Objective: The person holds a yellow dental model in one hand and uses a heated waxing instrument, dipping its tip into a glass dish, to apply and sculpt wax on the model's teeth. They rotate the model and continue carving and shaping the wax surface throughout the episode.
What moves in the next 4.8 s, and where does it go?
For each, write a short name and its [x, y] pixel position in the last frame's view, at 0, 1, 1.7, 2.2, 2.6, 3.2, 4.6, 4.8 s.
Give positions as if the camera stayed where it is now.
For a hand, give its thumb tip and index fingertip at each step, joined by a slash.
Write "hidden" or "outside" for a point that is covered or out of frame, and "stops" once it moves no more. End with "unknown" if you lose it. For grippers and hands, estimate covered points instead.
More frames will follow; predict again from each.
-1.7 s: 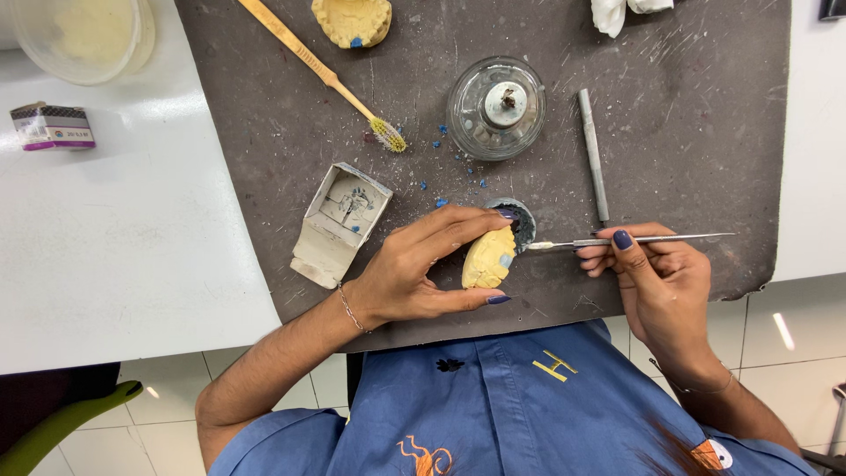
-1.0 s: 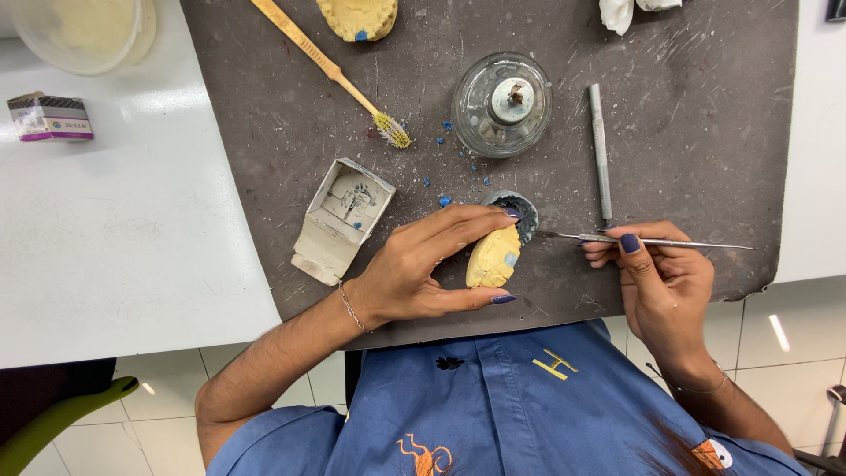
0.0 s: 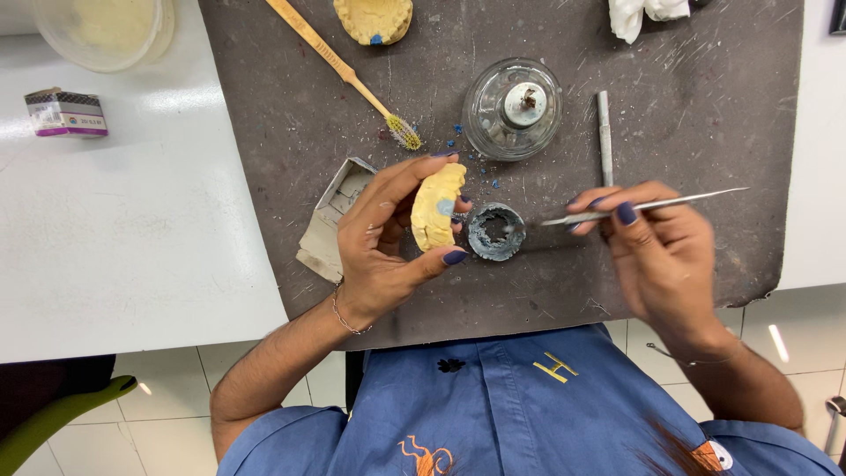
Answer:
yellow dental model with pale blue wax: [438, 208] [491, 240] [496, 225] [498, 229] [500, 231] stops
double-ended metal wax spatula: [634, 208] [683, 85] [689, 154] [678, 210] [675, 214] [672, 213] [688, 211] [704, 228]
left hand: [462, 250]/[440, 161] [485, 280]/[501, 202] [495, 274]/[498, 180] [497, 280]/[501, 188] [499, 281]/[502, 187] [497, 280]/[502, 190] [496, 282]/[501, 191] [496, 281]/[505, 197]
right hand: [631, 210]/[609, 207] [675, 95]/[643, 103] [688, 155]/[650, 161] [673, 215]/[646, 212] [669, 221]/[643, 218] [669, 218]/[641, 214] [702, 213]/[675, 210] [722, 230]/[691, 222]

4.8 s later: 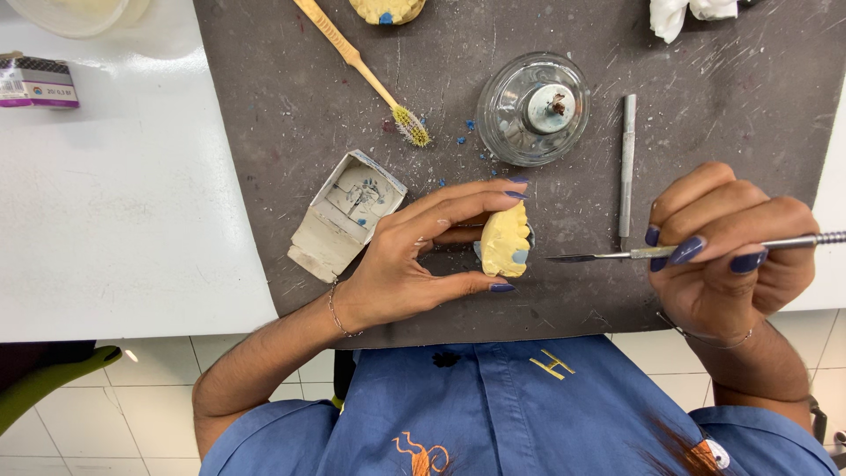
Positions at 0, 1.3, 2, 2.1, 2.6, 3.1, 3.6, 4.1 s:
double-ended metal wax spatula: [720, 249] [701, 266] [693, 279] [694, 278] [715, 269] [699, 274] [697, 271] [704, 270]
right hand: [741, 253]/[707, 240] [699, 281]/[691, 244] [673, 290]/[669, 250] [669, 293]/[670, 254] [710, 285]/[712, 247] [683, 286]/[684, 245] [689, 277]/[687, 247] [696, 270]/[691, 243]

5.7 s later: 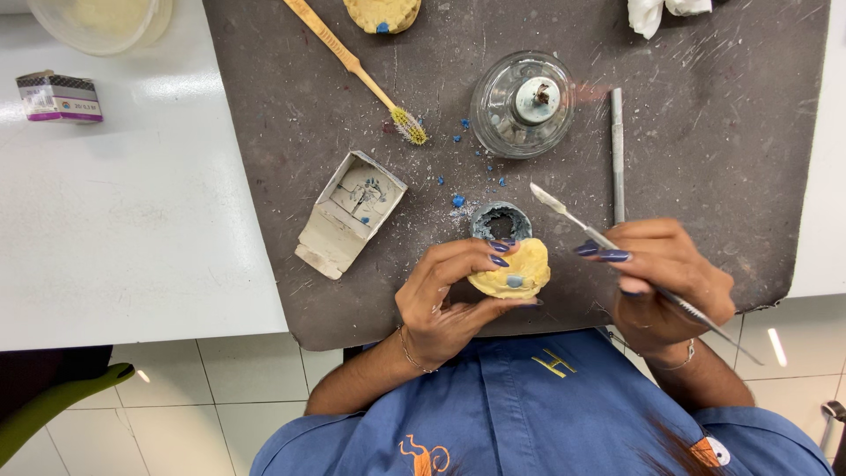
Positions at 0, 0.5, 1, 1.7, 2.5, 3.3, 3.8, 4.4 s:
yellow dental model with pale blue wax: [513, 271] [518, 276] [519, 277] [512, 266] [499, 256] [470, 240] stops
double-ended metal wax spatula: [641, 270] [666, 241] [662, 248] [606, 225] [704, 235] [701, 154] [693, 159] [700, 159]
left hand: [520, 299]/[490, 260] [521, 305]/[491, 265] [520, 309]/[491, 272] [515, 298]/[489, 261] [503, 288]/[478, 241] [461, 265]/[431, 189] [465, 264]/[429, 189] [462, 269]/[437, 199]
right hand: [626, 283]/[628, 258] [656, 251]/[650, 223] [651, 258]/[643, 229] [572, 218]/[586, 199] [687, 221]/[673, 206] [678, 157]/[688, 145] [651, 155]/[663, 140] [671, 157]/[675, 144]

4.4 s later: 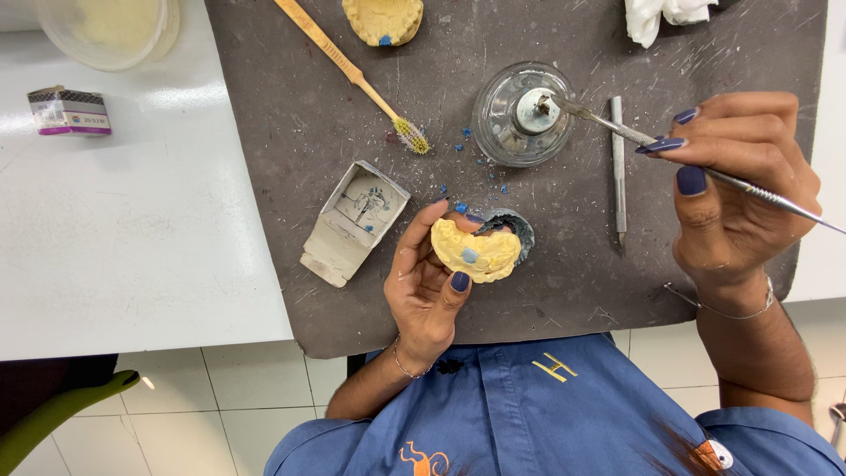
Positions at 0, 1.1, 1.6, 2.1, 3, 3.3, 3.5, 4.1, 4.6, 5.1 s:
yellow dental model with pale blue wax: [475, 253] [472, 254] [475, 249] [477, 255] [498, 263] [509, 265] [510, 264] stops
double-ended metal wax spatula: [701, 164] [638, 258] [642, 251] [709, 75] [720, 95] [714, 241] [697, 245] [693, 251] [695, 257] [693, 265]
left hand: [465, 275]/[440, 205] [468, 279]/[438, 205] [470, 271]/[438, 202] [472, 275]/[449, 206] [523, 301]/[481, 210] [527, 301]/[495, 215] [527, 297]/[495, 217] stops
right hand: [672, 162]/[675, 149] [630, 263]/[627, 255] [651, 256]/[640, 248] [735, 86]/[741, 53] [743, 115]/[744, 92] [750, 237]/[740, 217] [719, 254]/[713, 230] [697, 252]/[704, 233] [688, 251]/[692, 239] [688, 262]/[699, 248]

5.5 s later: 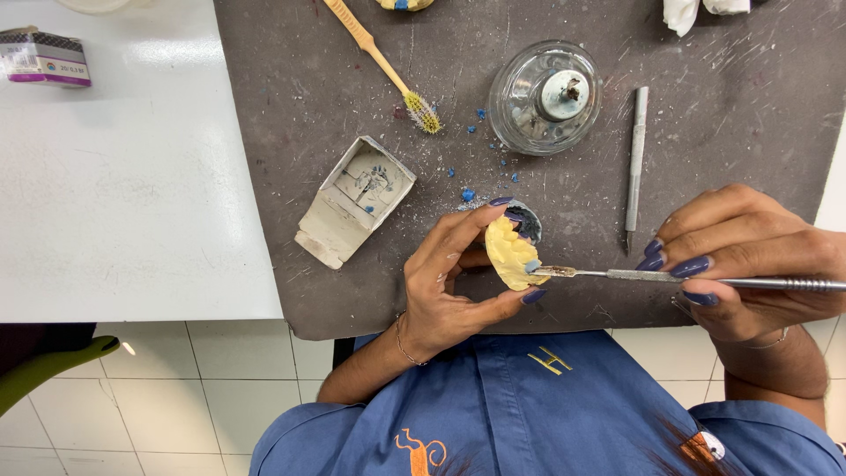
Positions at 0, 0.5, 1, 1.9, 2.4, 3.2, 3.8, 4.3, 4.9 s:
yellow dental model with pale blue wax: [514, 255] [514, 255] [515, 256] [515, 256] [514, 256] [515, 257] [514, 256] [506, 264] [515, 282]
double-ended metal wax spatula: [701, 279] [702, 280] [708, 283] [705, 280] [705, 299] [688, 311] [689, 312] [675, 168] [595, 180]
left hand: [529, 290]/[500, 207] [529, 289]/[500, 205] [529, 288]/[500, 207] [531, 288]/[500, 207] [529, 290]/[500, 209] [531, 290]/[500, 208] [530, 289]/[498, 207] [533, 296]/[490, 230] [532, 310]/[501, 265]
right hand: [688, 277]/[686, 279] [691, 277]/[688, 276] [704, 295]/[700, 284] [702, 281]/[694, 276] [705, 327]/[698, 302] [666, 317]/[685, 317] [676, 315]/[693, 313] [674, 185]/[692, 129] [621, 191]/[673, 179]

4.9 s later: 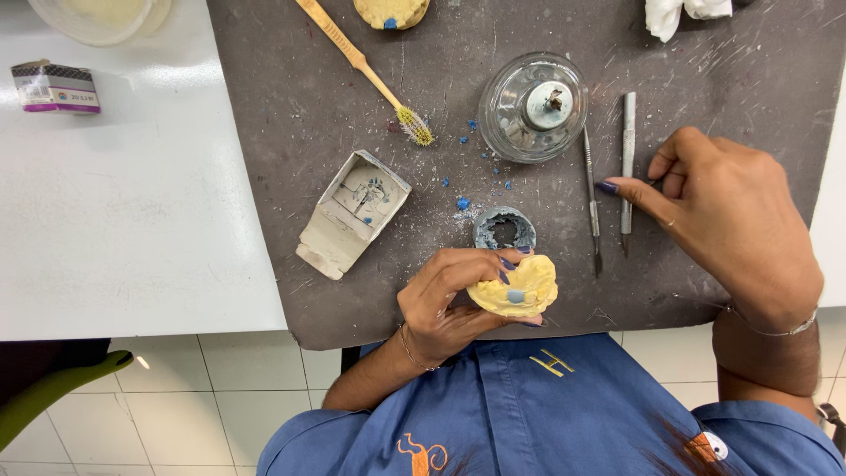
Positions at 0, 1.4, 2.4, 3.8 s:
yellow dental model with pale blue wax: [516, 287] [532, 282] [524, 290] [526, 297]
gray metal craft knife: [628, 172] [633, 280] [627, 299] [629, 305]
left hand: [534, 315]/[500, 271] [543, 322]/[523, 276] [541, 333]/[500, 275] [540, 344]/[508, 287]
right hand: [620, 193]/[671, 179] [564, 296]/[602, 295] [571, 306]/[604, 308] [567, 311]/[605, 314]

